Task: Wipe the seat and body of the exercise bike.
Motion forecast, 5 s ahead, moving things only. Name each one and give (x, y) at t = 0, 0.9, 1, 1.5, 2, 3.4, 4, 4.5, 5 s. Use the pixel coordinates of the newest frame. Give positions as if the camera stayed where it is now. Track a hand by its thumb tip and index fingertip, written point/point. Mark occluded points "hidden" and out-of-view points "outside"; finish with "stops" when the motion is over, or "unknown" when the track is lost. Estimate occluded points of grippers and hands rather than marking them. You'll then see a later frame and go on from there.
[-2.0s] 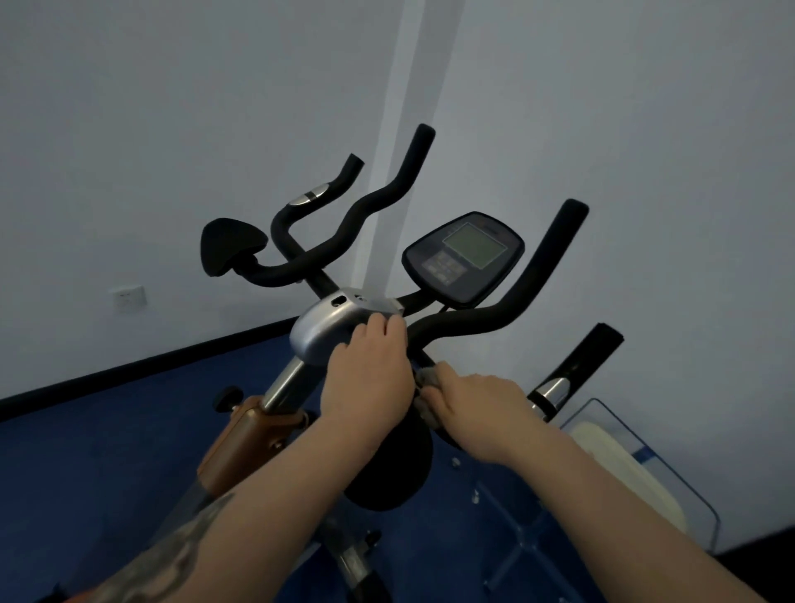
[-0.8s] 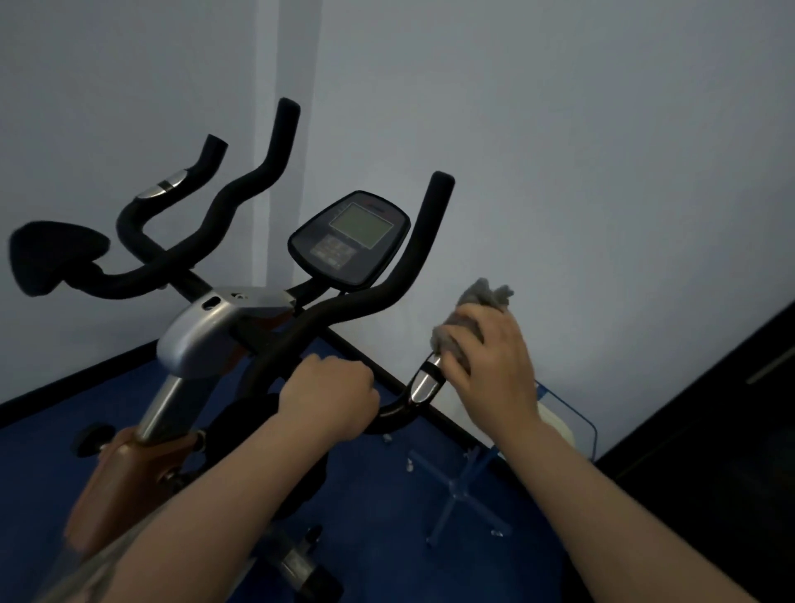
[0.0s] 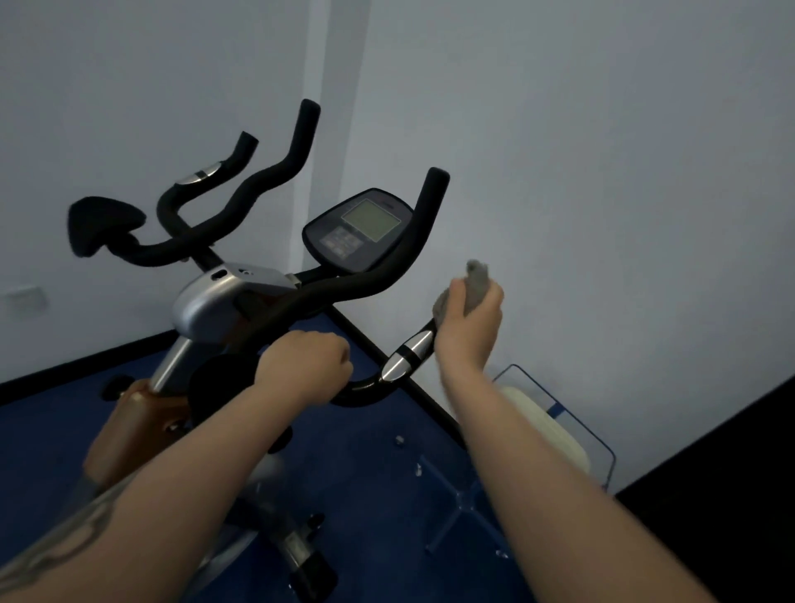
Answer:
gray cleaning cloth: (466, 288) (457, 283) (482, 290) (380, 339) (368, 349) (385, 242) (391, 230) (350, 279) (326, 365)
left hand: (342, 351)/(335, 366) (340, 347)/(340, 360) (339, 345)/(337, 361) (295, 304)/(311, 304) (270, 297)/(285, 292) (308, 289)/(311, 282) (342, 284)/(345, 285) (310, 300)/(312, 280) (241, 341)/(247, 319)
right hand: (458, 280)/(463, 281) (438, 289)/(447, 291) (422, 308)/(430, 307) (327, 365)/(340, 374) (321, 363)/(325, 363) (370, 264)/(361, 256) (392, 234)/(384, 223) (354, 270)/(348, 268) (314, 328)/(317, 362)

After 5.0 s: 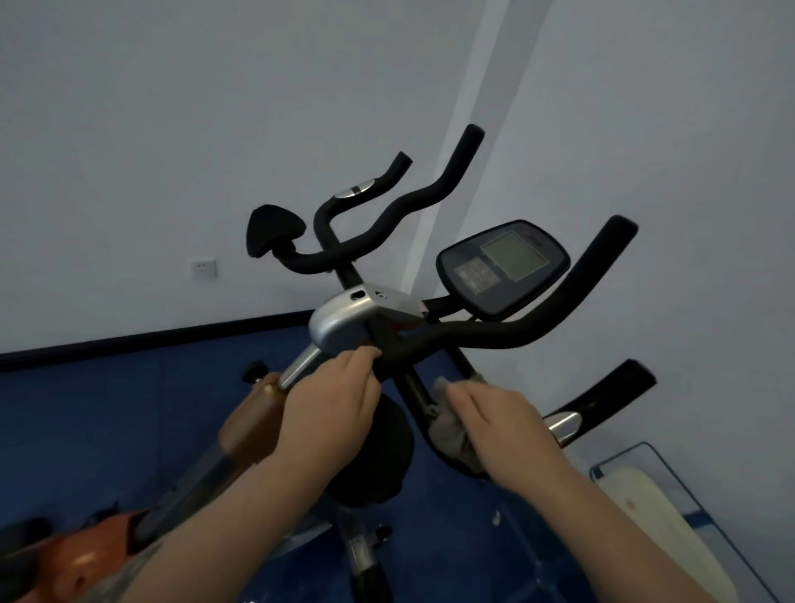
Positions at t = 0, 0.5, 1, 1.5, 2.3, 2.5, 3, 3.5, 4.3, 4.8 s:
gray cleaning cloth: (450, 423) (438, 396) (423, 380) (482, 420) (584, 372) (534, 400) (468, 440) (431, 409) (413, 347) (395, 328)
left hand: (369, 372)/(377, 348) (372, 368)/(383, 358) (376, 381)/(393, 373) (435, 398)/(444, 407) (465, 393)/(446, 416) (465, 388)/(446, 411) (430, 371)/(423, 388) (362, 368)/(368, 373) (339, 363)/(348, 370) (343, 374)/(352, 374)
right hand: (446, 380)/(440, 414) (420, 404)/(430, 403) (405, 387)/(418, 368) (458, 447)/(462, 431) (576, 400)/(568, 386) (504, 424)/(490, 421) (472, 465)/(455, 403) (425, 436)/(437, 414) (409, 388)/(389, 358) (385, 351)/(377, 342)

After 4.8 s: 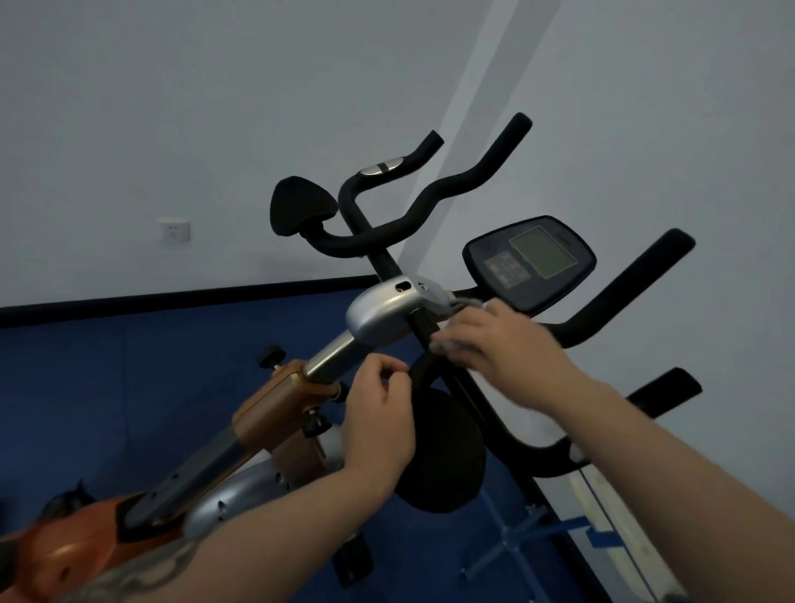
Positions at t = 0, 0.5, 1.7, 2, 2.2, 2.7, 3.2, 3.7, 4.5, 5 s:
gray cleaning cloth: (452, 326) (442, 328) (418, 305) (468, 343) (495, 404) (480, 381) (568, 412) (641, 378) (663, 412) (555, 421)
left hand: (399, 372)/(410, 372) (401, 372)/(410, 372) (397, 372)/(408, 371) (398, 369)/(417, 368) (409, 369)/(436, 362) (442, 381)/(460, 390) (526, 404)/(511, 412) (526, 403)/(505, 412) (526, 404)/(508, 417) (512, 403)/(525, 408)
right hand: (443, 350)/(429, 338) (419, 340)/(417, 339) (402, 317)/(413, 306) (439, 352)/(451, 346) (469, 414)/(472, 397) (474, 377)/(482, 377) (555, 432)/(551, 424) (630, 381)/(641, 373) (647, 396)/(637, 410) (535, 433)/(536, 408)

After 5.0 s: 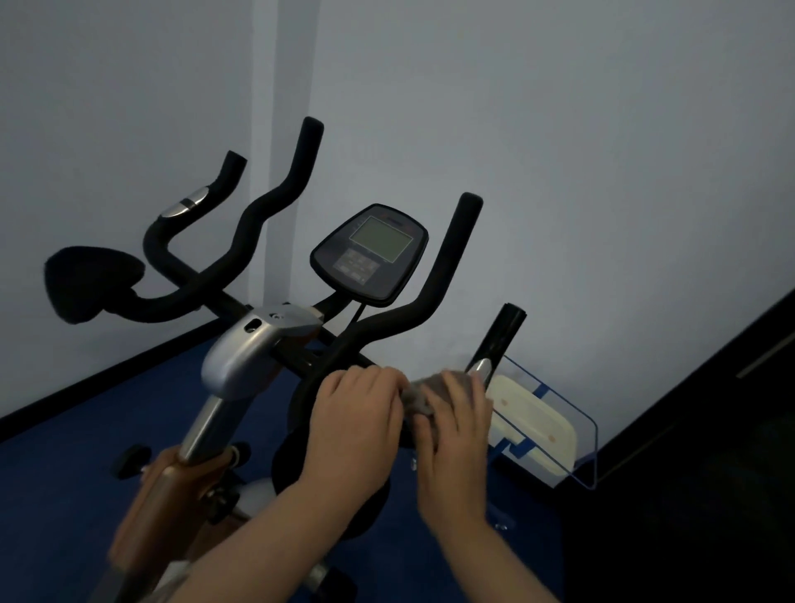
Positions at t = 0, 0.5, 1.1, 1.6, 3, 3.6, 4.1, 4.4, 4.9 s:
gray cleaning cloth: (435, 390) (381, 400) (357, 395) (368, 405) outside hidden hidden hidden hidden
left hand: (392, 395)/(405, 394) (347, 412)/(362, 423) (332, 411)/(337, 415) (332, 410)/(324, 399) outside unknown
right hand: (422, 410)/(418, 386) (378, 416)/(373, 392) (353, 406)/(363, 390) (364, 414)/(371, 396) outside unknown

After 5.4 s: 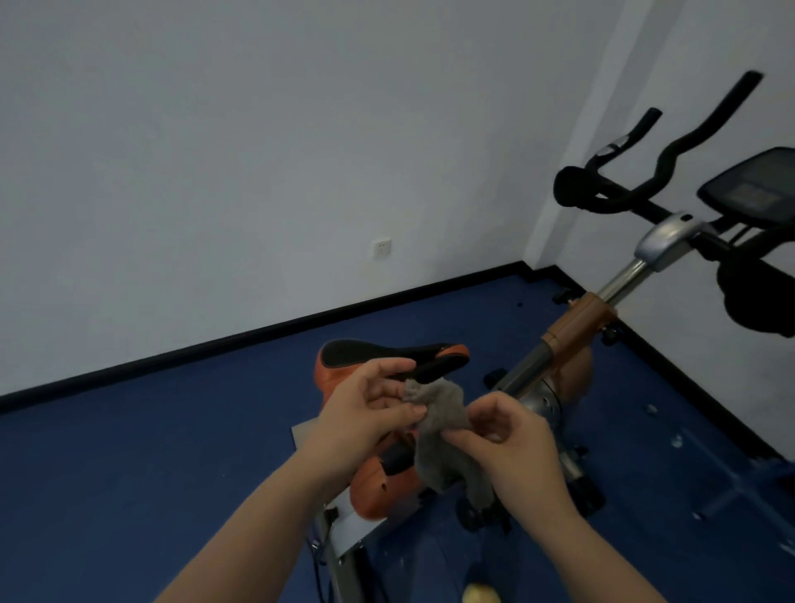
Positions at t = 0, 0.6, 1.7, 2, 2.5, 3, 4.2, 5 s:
gray cleaning cloth: (442, 435) (443, 511) (593, 593) (624, 566) (597, 587) (588, 571) (435, 489) (352, 405)
left hand: (422, 413)/(419, 367) (394, 424)/(405, 440) (524, 521)/(494, 545) (513, 477)/(524, 491) (594, 601)/(504, 457) (546, 519)/(539, 483) (466, 565)/(490, 515) (325, 398)/(338, 394)
right hand: (441, 432)/(460, 428) (460, 464)/(476, 462) (636, 539)/(633, 535) (654, 520)/(659, 551) (636, 569)/(659, 512) (633, 533)/(644, 533) (449, 475)/(438, 470) (322, 412)/(345, 389)

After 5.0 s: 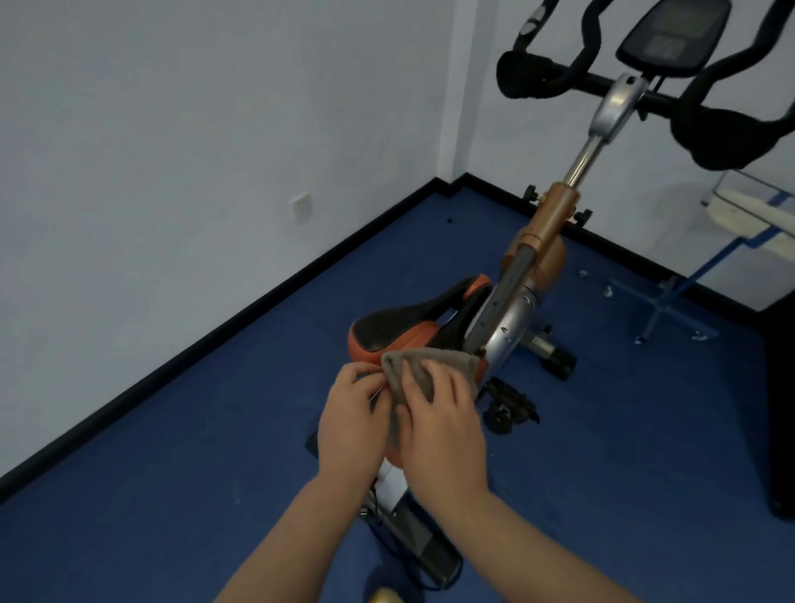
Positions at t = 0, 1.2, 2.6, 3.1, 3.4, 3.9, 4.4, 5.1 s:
gray cleaning cloth: (425, 378) (461, 294) (428, 301) (376, 333) (372, 332) (374, 340) (348, 346) (414, 305)
left hand: (388, 383)/(400, 373) (415, 329)/(424, 334) (354, 371)/(361, 363) (356, 374)/(351, 360) (341, 376)/(356, 363) (388, 349)/(373, 354) (444, 362)/(414, 352) (455, 369)/(371, 346)
right hand: (399, 398)/(405, 365) (474, 270)/(465, 269) (423, 326)/(393, 309) (372, 320)/(346, 310) (363, 320)/(337, 322) (379, 352)/(349, 356) (333, 351)/(344, 360) (401, 311)/(392, 295)

